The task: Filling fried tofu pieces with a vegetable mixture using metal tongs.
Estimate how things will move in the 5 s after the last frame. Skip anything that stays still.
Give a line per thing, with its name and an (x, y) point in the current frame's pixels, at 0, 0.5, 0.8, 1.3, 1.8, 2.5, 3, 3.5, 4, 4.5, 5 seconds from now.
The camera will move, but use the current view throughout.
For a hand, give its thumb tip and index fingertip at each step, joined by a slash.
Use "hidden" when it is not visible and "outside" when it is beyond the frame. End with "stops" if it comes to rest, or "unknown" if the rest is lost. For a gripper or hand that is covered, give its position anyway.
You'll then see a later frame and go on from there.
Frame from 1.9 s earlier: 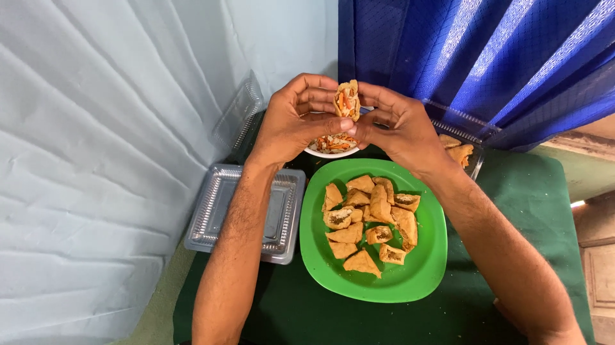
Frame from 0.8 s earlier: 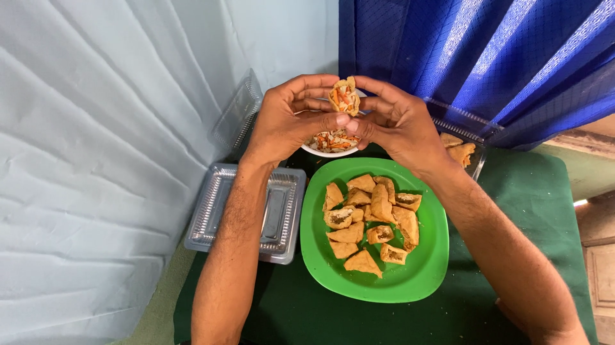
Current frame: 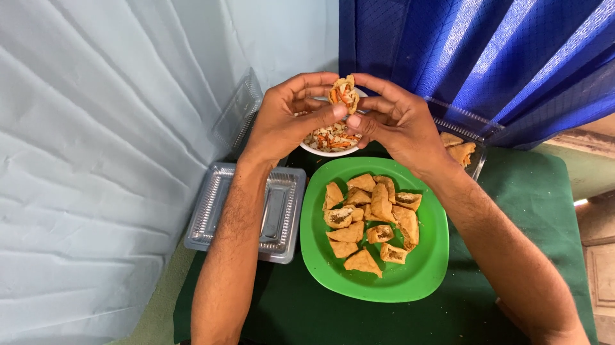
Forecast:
stuffed fried tofu piece: (344, 95) (336, 105) (335, 111) (332, 112) (339, 105) (340, 100) (341, 97) (309, 74) (278, 68) (267, 91) (274, 103)
metal tongs: hidden (356, 106) (356, 106) (356, 106) (356, 106) (356, 106) (356, 106) (356, 106) (361, 115) (361, 113) (354, 121)
left hand: (347, 115)/(336, 77) (329, 93)/(328, 90) (334, 99)/(332, 93) (335, 102)/(331, 94) (329, 89)/(333, 89) (334, 102)/(335, 79) (341, 119)/(338, 72) (303, 83)/(311, 65) (267, 70)/(277, 54) (257, 94)/(263, 94) (262, 108)/(266, 101)
right hand: (347, 123)/(353, 79) (343, 131)/(343, 88) (343, 130)/(340, 90) (342, 132)/(337, 92) (349, 119)/(345, 88) (345, 120)/(346, 84) (346, 117)/(348, 84) (363, 120)/(360, 88) (382, 131)/(378, 119) (371, 129)/(373, 97) (373, 131)/(373, 115)

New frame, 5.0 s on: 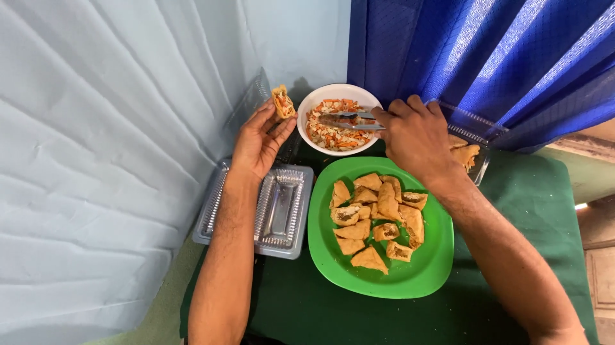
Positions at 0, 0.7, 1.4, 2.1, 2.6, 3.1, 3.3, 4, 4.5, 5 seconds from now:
stuffed fried tofu piece: (283, 103) (286, 110) (286, 113) (282, 116) (284, 113) stops
metal tongs: (365, 120) (361, 114) (357, 112) (358, 122) (358, 114) (360, 110) (367, 105) (362, 114) (351, 119) (348, 118)
right hand: (380, 131)/(380, 116) (381, 128)/(381, 109) (375, 128)/(377, 115) (378, 135)/(377, 118) (376, 127)/(378, 112) (379, 128)/(381, 107) (385, 124)/(389, 103) (383, 130)/(384, 118) (372, 136)/(377, 120) (374, 132)/(375, 117)

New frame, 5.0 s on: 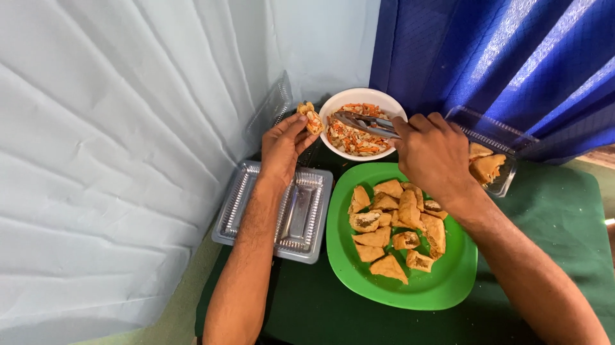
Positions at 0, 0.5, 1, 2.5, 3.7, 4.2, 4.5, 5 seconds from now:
metal tongs: (376, 126) (373, 131) (374, 116) (383, 127) (373, 118) (378, 113) (377, 109) (353, 126)
right hand: (398, 140)/(399, 124) (393, 145)/(395, 132) (399, 136)/(399, 116) (401, 141)/(404, 124) (396, 138)/(399, 114) (399, 139)/(408, 109) (394, 141)/(407, 107) (374, 154)/(385, 137)

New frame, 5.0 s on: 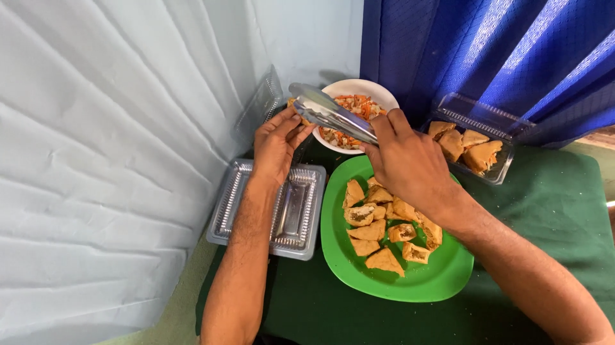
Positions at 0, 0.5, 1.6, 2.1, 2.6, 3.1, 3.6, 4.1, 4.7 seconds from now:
stuffed fried tofu piece: (299, 111) (300, 112) (294, 105) (296, 107) (311, 114) (316, 120) (317, 123) (322, 135) (324, 141)
metal tongs: (342, 118) (344, 116) (350, 120) (370, 101) (373, 106) (371, 123) (375, 114) (378, 109) (369, 125)
left hand: (298, 116)/(300, 105) (303, 118)/(304, 108) (292, 114)/(291, 104) (293, 113)/(293, 105) (307, 120)/(309, 112) (315, 122)/(312, 111) (314, 126)/(313, 113) (316, 137)/(321, 121) (320, 141)/(324, 124)
right hand: (364, 146)/(375, 127) (366, 147)/(376, 127) (377, 151)/(383, 130) (390, 132)/(403, 117) (385, 139)/(381, 83) (389, 145)/(379, 109) (393, 140)/(385, 97) (417, 125)/(404, 92) (420, 122)/(391, 110)

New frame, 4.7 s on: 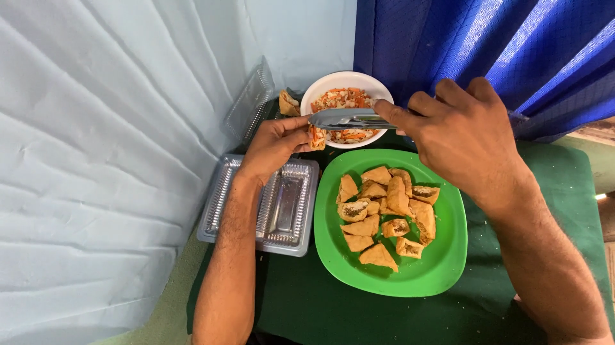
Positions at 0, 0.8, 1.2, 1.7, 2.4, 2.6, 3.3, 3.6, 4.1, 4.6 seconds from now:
stuffed fried tofu piece: (316, 135) (307, 121) (301, 118) (285, 120) (274, 116) (274, 116) (282, 114) (285, 117) stops
metal tongs: (361, 119) (365, 111) (370, 105) (384, 101) (389, 108) (389, 111) (386, 116) stops
left hand: (312, 135)/(316, 117) (302, 124)/(307, 108) (294, 110)/(301, 107) (284, 111)/(285, 112) (267, 107)/(267, 108) (266, 109)/(265, 109) (278, 106)/(273, 106) (281, 111)/(275, 111) (279, 112)/(276, 113) (276, 110)/(272, 111)
right hand: (413, 115)/(384, 103) (409, 117)/(385, 93) (417, 125)/(395, 84) (416, 125)/(402, 80) (410, 125)/(395, 92) (408, 128)/(395, 95) (400, 130)/(390, 96) stops

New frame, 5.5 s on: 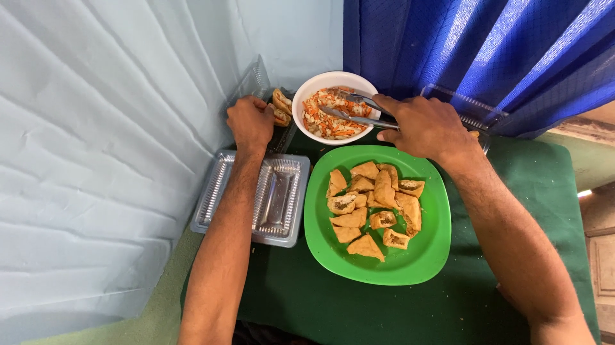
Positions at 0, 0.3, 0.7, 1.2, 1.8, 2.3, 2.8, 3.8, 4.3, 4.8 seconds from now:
metal tongs: (366, 110) (365, 108) (364, 109) (370, 111) (391, 133) stops
left hand: (268, 104)/(264, 106) (268, 103)/(262, 106) (269, 104)/(262, 105) (265, 75)/(267, 80) (325, 40)/(332, 21) (308, 46)/(305, 35) (352, 58)/(333, 37) (344, 80)/(340, 107) (305, 54)/(305, 100) (301, 50)/(299, 92)
right hand: (383, 133)/(376, 100) (384, 135)/(376, 102) (383, 137)/(378, 102) (388, 127)/(388, 86) (331, 44)/(329, 17) (312, 56)/(310, 38) (324, 52)/(318, 45) (287, 78)/(289, 95) (276, 71)/(284, 94) (268, 68)/(286, 96)

